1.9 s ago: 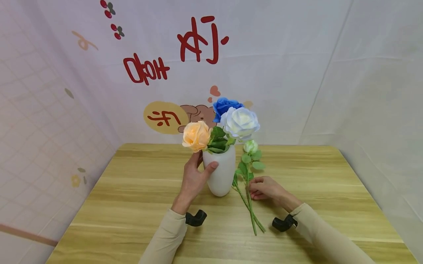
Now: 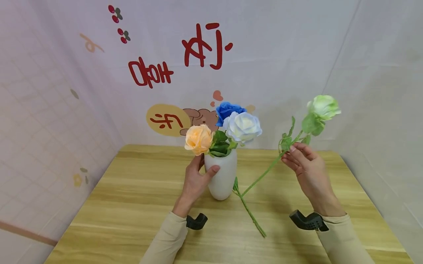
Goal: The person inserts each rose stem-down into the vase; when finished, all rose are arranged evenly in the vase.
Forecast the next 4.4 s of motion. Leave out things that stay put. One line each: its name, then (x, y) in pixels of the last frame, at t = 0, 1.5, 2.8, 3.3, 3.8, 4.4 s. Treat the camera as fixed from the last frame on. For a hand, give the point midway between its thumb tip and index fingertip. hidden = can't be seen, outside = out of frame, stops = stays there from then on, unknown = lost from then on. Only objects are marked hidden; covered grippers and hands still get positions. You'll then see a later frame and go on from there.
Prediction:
light green rose: (299, 136) (307, 116) (294, 109) (274, 120) (262, 127) (258, 127)
right hand: (292, 149) (284, 132) (266, 128) (243, 145) (234, 151) (231, 156)

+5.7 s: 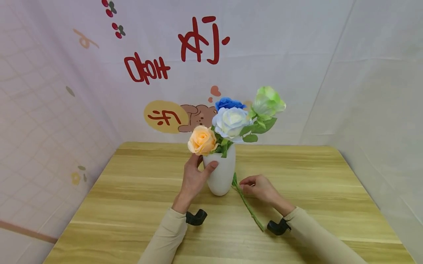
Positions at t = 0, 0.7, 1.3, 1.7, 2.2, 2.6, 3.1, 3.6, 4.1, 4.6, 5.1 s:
pale yellow rose: (235, 183) (235, 181) (242, 174) (252, 166) (272, 146) (296, 128) (334, 115) (337, 110) (317, 113) (296, 119) (290, 118)
right hand: (241, 187) (240, 192) (249, 190) (258, 181) (270, 164) (288, 148) (303, 134) (299, 125) (279, 127) (262, 132) (259, 130)

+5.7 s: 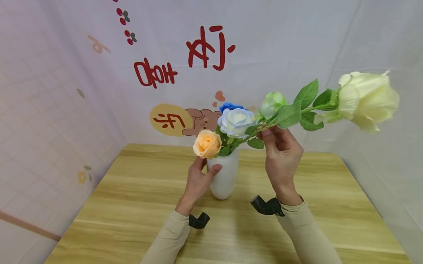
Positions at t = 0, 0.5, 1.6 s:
pale yellow rose: (296, 114) (268, 134) hidden
right hand: (262, 128) (241, 146) unknown

